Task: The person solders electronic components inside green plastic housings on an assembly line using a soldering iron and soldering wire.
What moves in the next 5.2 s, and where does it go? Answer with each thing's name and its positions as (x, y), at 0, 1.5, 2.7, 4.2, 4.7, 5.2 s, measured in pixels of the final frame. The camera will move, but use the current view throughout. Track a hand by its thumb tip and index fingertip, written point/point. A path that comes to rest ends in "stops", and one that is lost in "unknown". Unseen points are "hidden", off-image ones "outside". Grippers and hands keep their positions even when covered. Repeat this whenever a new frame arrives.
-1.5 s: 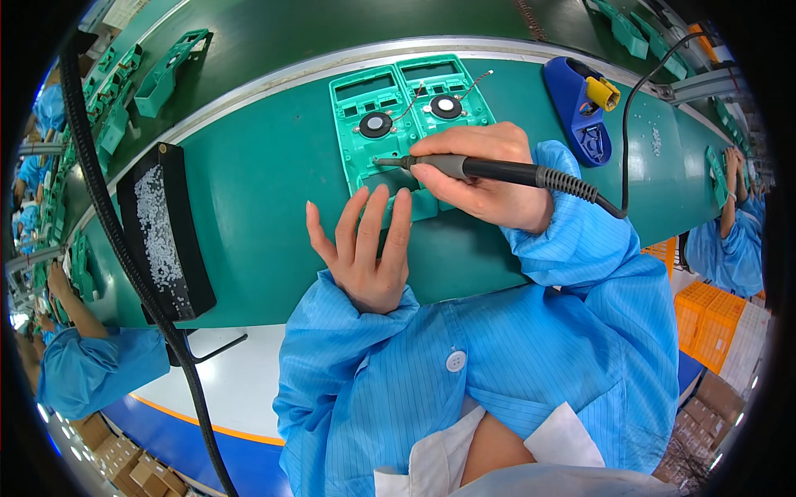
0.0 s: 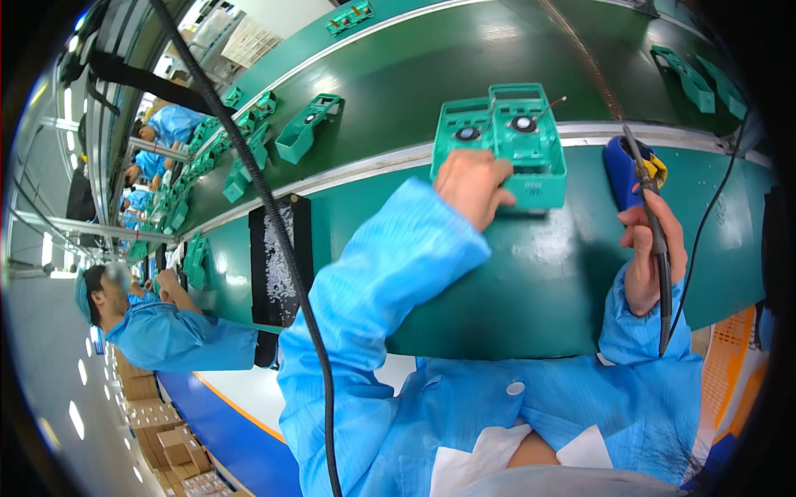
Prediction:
soldering iron: (655, 236) (622, 229) (610, 231) (627, 242) (594, 263) (582, 253)
green plastic housing with speaker: (463, 143) (527, 71) stops
green plastic housing with speaker: (526, 143) (575, 73) stops
green plastic housing with speaker: (307, 125) (305, 119) (296, 130) (491, 206) (506, 226) (507, 224)
green plastic housing with speaker: (252, 152) (252, 152) (259, 141) (431, 214) (449, 226) (450, 221)
left hand: (504, 201)/(502, 178) (311, 163)/(304, 135) (289, 137)/(286, 141) (480, 283)/(467, 265) (496, 301)/(493, 260) (506, 294)/(502, 266)
right hand: (638, 226)/(647, 191) (608, 234)/(612, 205) (597, 236)/(601, 205) (596, 226)/(612, 186) (545, 257)/(551, 246) (536, 245)/(541, 238)

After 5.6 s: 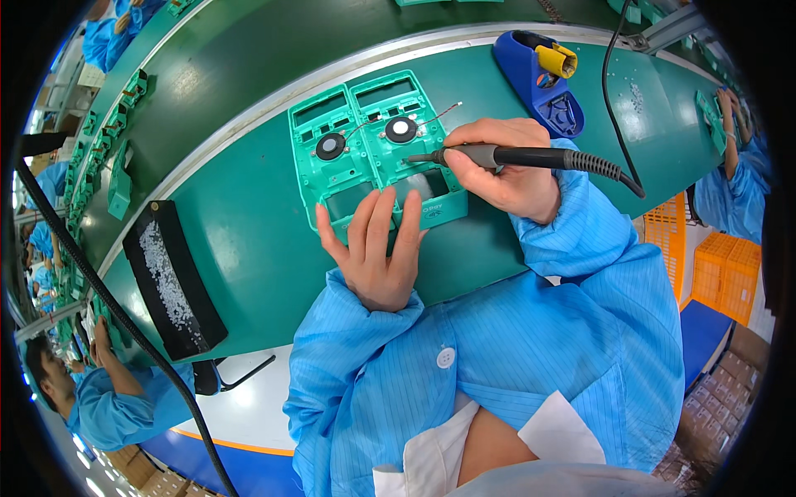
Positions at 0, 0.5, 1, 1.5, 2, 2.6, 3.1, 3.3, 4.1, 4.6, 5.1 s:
soldering iron: (507, 157) (507, 158) (518, 157) (509, 164) (507, 165) (501, 172) (526, 138) (509, 142) (422, 153) (417, 157) (415, 162)
left hand: (425, 227)/(412, 195) (426, 228)/(412, 194) (425, 226)/(412, 194) (425, 225)/(412, 193) (425, 226)/(410, 192) (427, 224)/(411, 191) (424, 230)/(408, 195) (406, 243)/(385, 212) unknown
right hand: (449, 158)/(454, 147) (449, 160)/(453, 149) (459, 159)/(462, 145) (452, 163)/(455, 153) (450, 165)/(451, 155) (452, 166)/(456, 160) (468, 145)/(467, 127) (443, 146)/(442, 131) (364, 181)/(361, 154) stops

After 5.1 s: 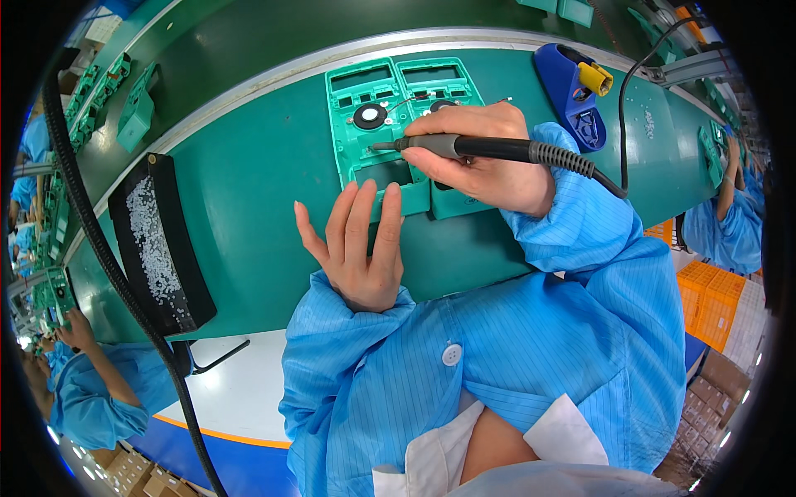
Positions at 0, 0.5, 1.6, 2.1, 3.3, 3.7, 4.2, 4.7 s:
soldering iron: (470, 147) (484, 153) (471, 169) (511, 148) (618, 139) (615, 137) (599, 140) (571, 143)
green plastic housing with speaker: (450, 127) (450, 127) (450, 127) (450, 127) (457, 15) outside stops
green plastic housing with speaker: (374, 133) (374, 133) (374, 133) (374, 133) (357, 25) outside outside outside
green plastic housing with speaker: (137, 109) (137, 109) (137, 109) (137, 109) (137, 109) (137, 109) (144, 89) (149, 77)
left hand: (394, 219)/(390, 191) (394, 220)/(390, 190) (385, 219)/(393, 192) (394, 221)/(392, 190) (402, 94)/(390, 57) (401, 0)/outside (202, 80)/(189, 35) (161, 120)/(161, 97)
right hand: (409, 157)/(409, 132) (420, 161)/(419, 135) (410, 178)/(407, 152) (441, 156)/(446, 128) (590, 138)/(610, 100) (596, 138)/(605, 97) (585, 147)/(588, 104) (552, 136)/(553, 105)

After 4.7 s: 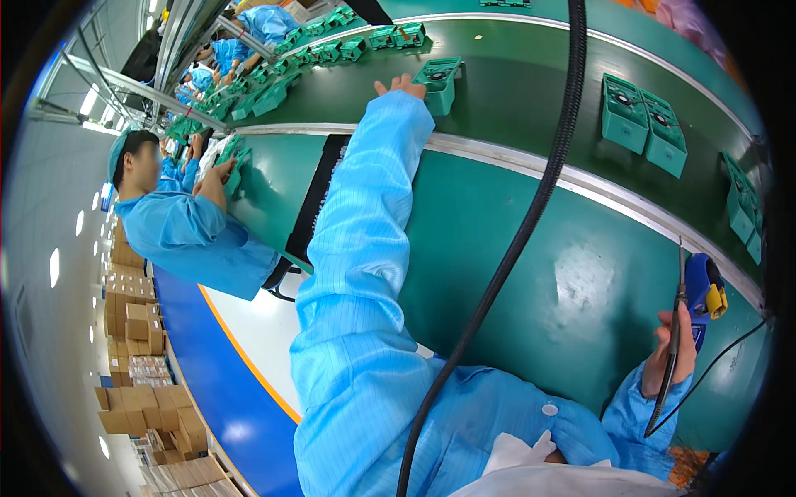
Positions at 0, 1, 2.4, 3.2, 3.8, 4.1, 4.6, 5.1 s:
soldering iron: (674, 338) (677, 334) (643, 344) (640, 342) (654, 353) (643, 355) (633, 354) (633, 354)
green plastic housing with speaker: (437, 84) (586, 269) (600, 276) stops
left hand: (415, 114)/(421, 95) (540, 311)/(546, 302) (555, 334)/(574, 317) stops
right hand: (666, 326)/(680, 303) (668, 320)/(685, 292) (615, 319)/(626, 311) (615, 318)/(623, 311) (626, 323)/(637, 316) (618, 327)/(627, 322) (610, 325)/(621, 315) (611, 325)/(620, 314)

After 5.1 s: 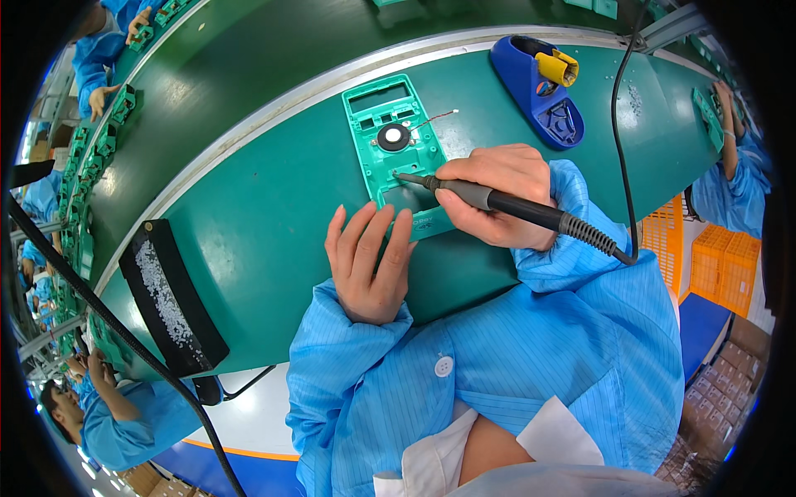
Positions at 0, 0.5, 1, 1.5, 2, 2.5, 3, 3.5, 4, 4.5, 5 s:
soldering iron: (498, 201) (495, 205) (535, 180) (520, 161) (514, 149) (509, 149) (497, 160) (491, 162) (489, 165) stops
green plastic housing with speaker: (398, 154) (398, 154) (398, 154) (404, 157) (327, 7) (219, 10) stops
right hand: (443, 194)/(442, 176) (442, 196)/(441, 179) (472, 175)/(477, 153) (478, 166)/(478, 116) (478, 147)/(482, 105) (481, 155)/(475, 118) (472, 159)/(459, 134) (469, 160)/(454, 136) (464, 164)/(451, 142) stops

